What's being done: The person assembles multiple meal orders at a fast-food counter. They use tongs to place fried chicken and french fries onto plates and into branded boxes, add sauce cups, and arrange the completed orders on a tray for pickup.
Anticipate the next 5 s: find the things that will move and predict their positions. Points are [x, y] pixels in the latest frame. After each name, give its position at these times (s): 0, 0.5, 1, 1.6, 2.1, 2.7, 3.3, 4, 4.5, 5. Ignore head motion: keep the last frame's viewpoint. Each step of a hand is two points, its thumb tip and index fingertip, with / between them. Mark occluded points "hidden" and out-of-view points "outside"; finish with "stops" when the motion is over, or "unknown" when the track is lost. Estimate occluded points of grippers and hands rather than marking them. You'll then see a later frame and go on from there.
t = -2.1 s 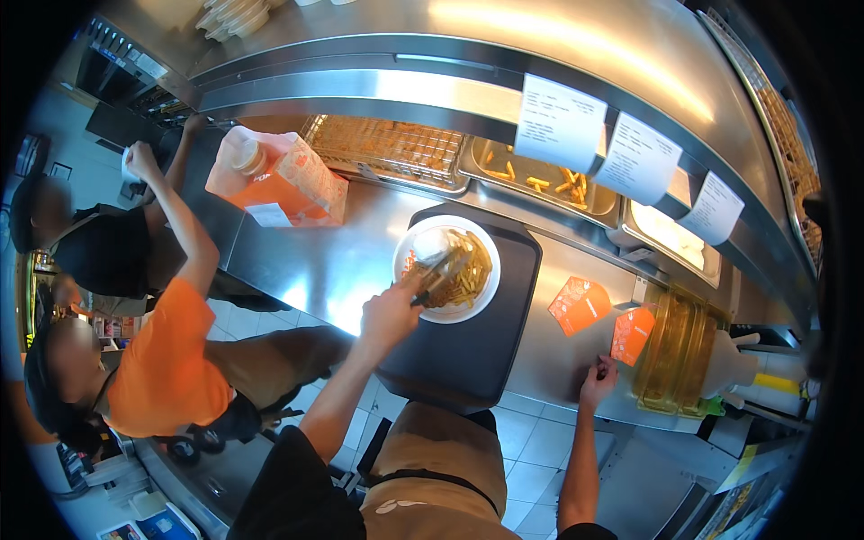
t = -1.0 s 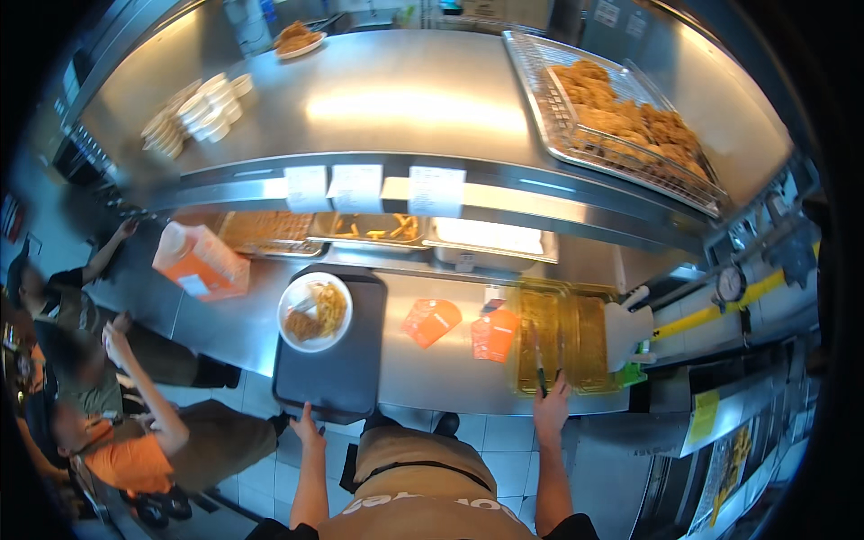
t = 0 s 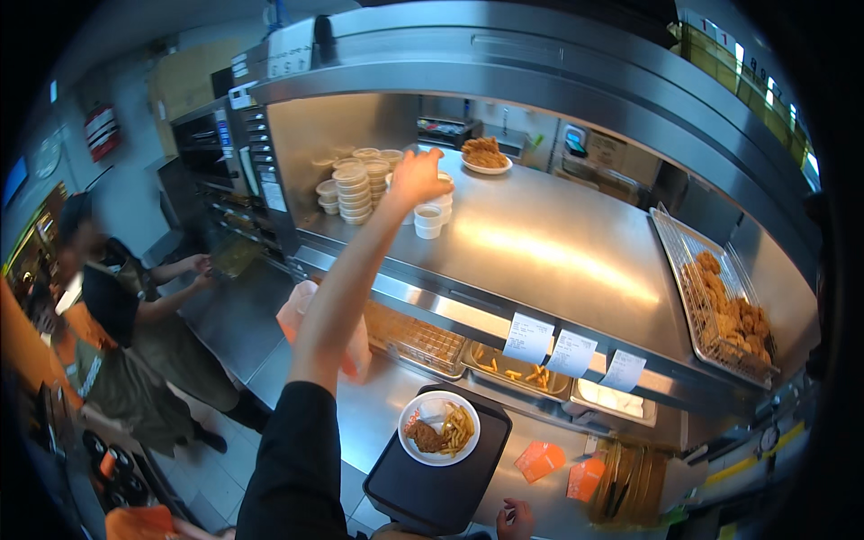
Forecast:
small white sauce cup: hidden [452, 161] [491, 433] stops
left hand: [449, 186]/[439, 157] [454, 171]/[451, 138] [489, 448]/[510, 407] [494, 437]/[497, 408] outside [447, 515]/[448, 503] [593, 406]/[632, 384] outside outside outside
right hand: [501, 511]/[508, 500] [468, 517]/[477, 507] [457, 484]/[463, 475] [533, 528]/[535, 520] [512, 513]/[512, 507] [517, 503]/[522, 500] [519, 501]/[523, 499] [518, 501]/[523, 498] [532, 518]/[545, 504] unknown

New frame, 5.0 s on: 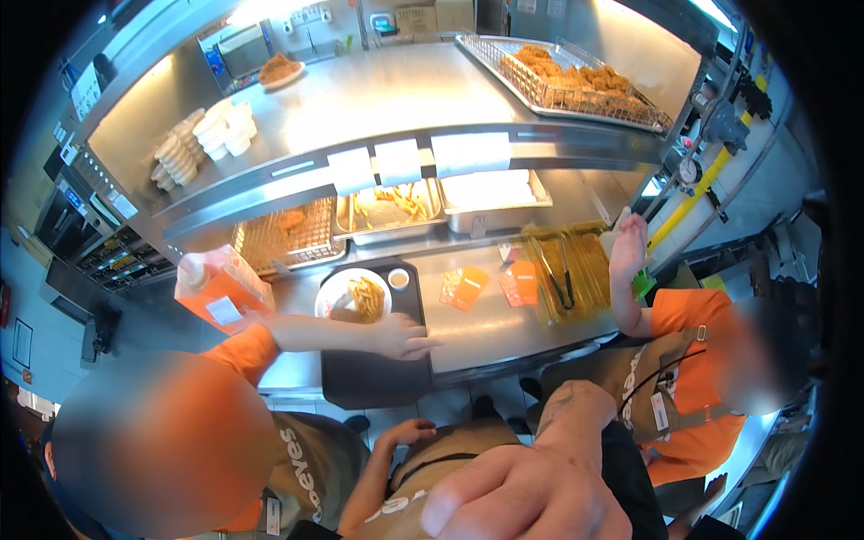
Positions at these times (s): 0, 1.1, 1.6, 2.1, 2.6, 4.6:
left hand: [435, 430]/[433, 426] [371, 373]/[359, 363] [424, 406]/[421, 369] [411, 405]/[404, 371] [384, 385]/[393, 359] [478, 347]/[483, 335]

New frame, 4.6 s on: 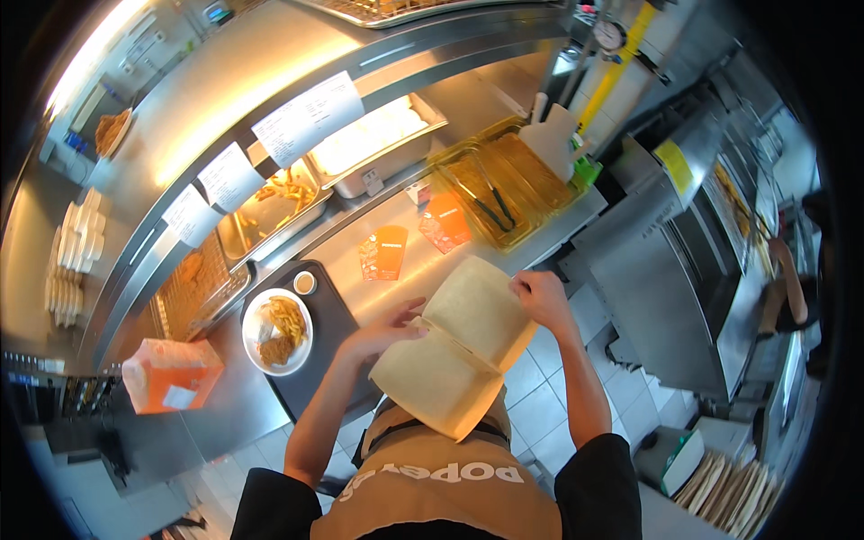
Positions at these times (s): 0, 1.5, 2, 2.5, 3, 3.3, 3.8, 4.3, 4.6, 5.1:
metal tongs with dark handles: [483, 197] [383, 381] [318, 535] [195, 500] [145, 495] [121, 474] [107, 463] [106, 469] [103, 469] [110, 439]
orange cardboard clamshell box: [456, 348] [384, 272] [310, 312] [188, 467] [147, 470] [127, 457] [115, 449] [118, 458] [117, 458] [127, 447]
amber pan of chicken tenders with wire handle: hidden hidden hidden hidden [95, 387] [95, 387] [95, 389] [100, 407] stops
left hand: [419, 325]/[423, 302] [410, 367]/[398, 373] [320, 528]/[319, 530] [195, 494]/[196, 498] [154, 489]/[149, 488] [129, 474]/[125, 468] [117, 467]/[111, 457] [117, 475]/[114, 463] [115, 475]/[112, 464] [109, 458]/[107, 446]
right hand: [517, 289]/[521, 291] [413, 243]/[415, 230] [338, 290]/[320, 268] [197, 445]/[194, 442] [137, 419]/[132, 406] [155, 415]/[156, 400] [110, 393]/[109, 397] [125, 429]/[123, 434] [128, 430]/[127, 432] [127, 456]/[133, 449]

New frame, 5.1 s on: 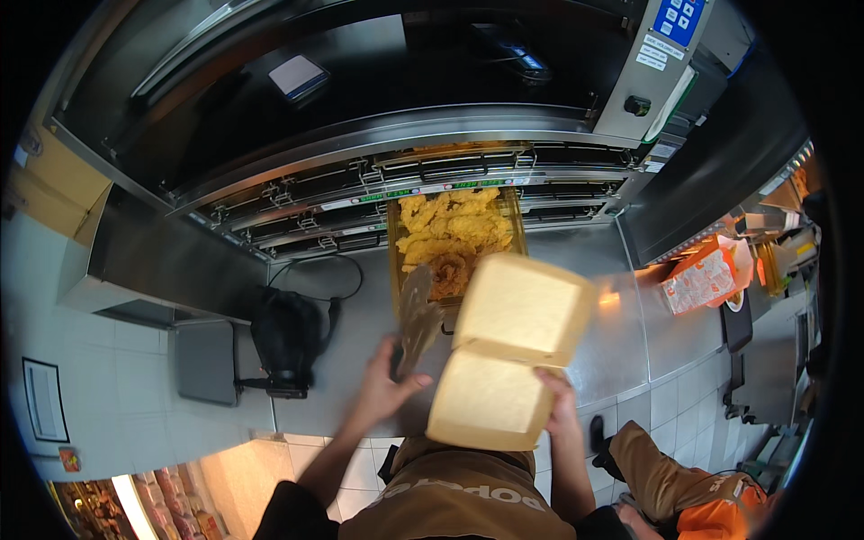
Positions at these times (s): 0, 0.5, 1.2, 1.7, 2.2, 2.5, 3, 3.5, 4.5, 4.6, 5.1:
metal tongs with dark handles: [413, 325] [392, 282] [412, 290] [447, 295] [453, 286] [496, 294] [440, 280] [462, 256] [453, 238] [473, 268] [480, 314]
orange cardboard clamshell box: [508, 354] [569, 328] [543, 324] [586, 336] [592, 334] [575, 325] [584, 336] [585, 340] [576, 340] [571, 334] [569, 335]
pair of fried chicken tenders: hidden [439, 285] [448, 295] [549, 362] [552, 360] [537, 357] [548, 362] [548, 368] [538, 368] [534, 362] [534, 374]
fried chicken tender: hidden hidden hidden hidden [488, 285] [536, 295] [541, 321] [540, 328] [528, 330] [523, 324] [516, 323]
fried chicken tender: hidden hidden hidden hidden hidden hidden hidden hidden [471, 291] [471, 291] [552, 344]
left hand: [426, 375]/[402, 340] [382, 305]/[361, 271] [401, 322]/[383, 286] [432, 323]/[410, 294] [442, 306]/[425, 277] [485, 321]/[463, 285] [427, 307]/[407, 275] [442, 274]/[428, 257] [441, 264]/[413, 258] [457, 295]/[431, 289] [468, 338]/[431, 316]
right hand: [540, 375]/[529, 361] [588, 355]/[581, 346] [567, 360]/[548, 347] [609, 376]/[588, 357] [613, 374]/[591, 356] [602, 364]/[579, 348] [609, 376]/[587, 356] [609, 384]/[588, 362] [600, 378]/[578, 359] [597, 373]/[575, 355] [597, 373]/[573, 353]

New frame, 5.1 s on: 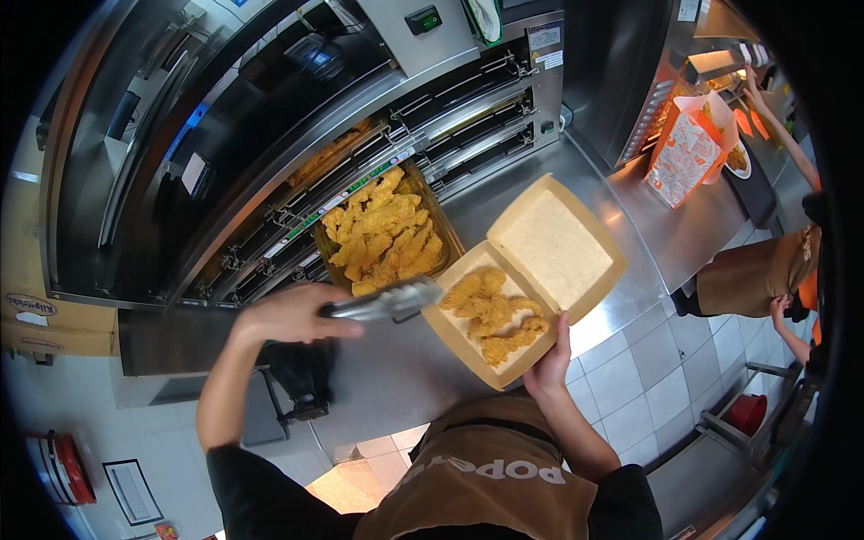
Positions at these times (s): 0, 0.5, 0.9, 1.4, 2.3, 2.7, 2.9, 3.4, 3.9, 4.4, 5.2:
metal tongs with dark handles: [382, 302] [372, 266] [374, 298] [359, 355] [374, 226] [647, 362] [713, 393] hidden hidden [785, 117] [773, 114]
orange cardboard clamshell box: [522, 282] [593, 273] [547, 262] [553, 256] [678, 379] [713, 476] [732, 479] [796, 426] hidden [814, 231] [772, 144]
pair of fried chicken tenders: [510, 332] [573, 312] [528, 311] [537, 310] [636, 391] [682, 465] [706, 470] [770, 434] [806, 337] [802, 255] [775, 160]
fried chicken tender: [468, 288] [543, 268] [488, 274] [486, 268] [629, 330] [705, 424] [722, 435] [775, 394] [796, 304] [786, 237] hidden
fried chicken tender: [487, 302] [555, 283] [508, 286] [508, 279] [656, 375] [716, 463] [734, 465] [796, 419] hidden [814, 234] hidden
fried chicken tender: [419, 259] [419, 259] [443, 248] [527, 295] [632, 372] [685, 451] [706, 458] [766, 421] [796, 327] [792, 253] hidden
left hand: [365, 330]/[343, 319] [367, 297]/[348, 277] [370, 332]/[363, 326] [374, 391]/[371, 376] [417, 253]/[403, 235] [627, 393]/[636, 370] [684, 422]/[702, 400] [796, 406]/[807, 379] unknown
right hand: [569, 315]/[539, 299] [628, 312]/[605, 291] [582, 295]/[556, 284] [589, 288]/[563, 278] [673, 428]/[668, 395] [685, 495]/[695, 472] [707, 496]/[715, 477] [777, 449]/[780, 431] [816, 340]/[813, 326] [813, 254]/[806, 245] [767, 141]/[760, 142]

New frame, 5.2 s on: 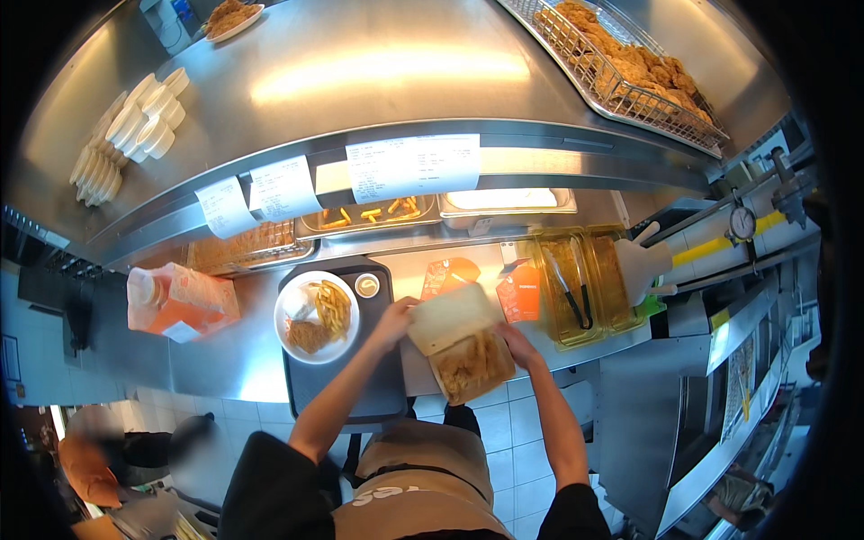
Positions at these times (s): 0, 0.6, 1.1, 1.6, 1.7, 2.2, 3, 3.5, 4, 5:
orange cardboard clamshell box: [462, 343] [479, 326] [479, 354] [467, 320] [467, 320] [467, 320] [467, 320] [467, 320] [467, 320] hidden
flat orange and white paper bag: hidden hidden hidden hidden hidden hidden hidden [448, 453] [445, 450] [395, 364]
left hand: [418, 322]/[427, 305] [484, 310]/[456, 285] [466, 325]/[445, 316] [419, 329]/[410, 317] [378, 359]/[382, 348] [334, 449]/[344, 396] [345, 447]/[345, 421] [406, 466]/[414, 451] [412, 458]/[416, 444] [395, 366]/[390, 362]
right hand: [496, 329]/[488, 325] [503, 341]/[501, 339] [510, 345]/[513, 341] [501, 391]/[496, 387] [447, 402]/[441, 401] [380, 398]/[375, 392] [398, 446]/[397, 445] [460, 468]/[481, 460] [480, 441]/[479, 433] [486, 449]/[477, 433]

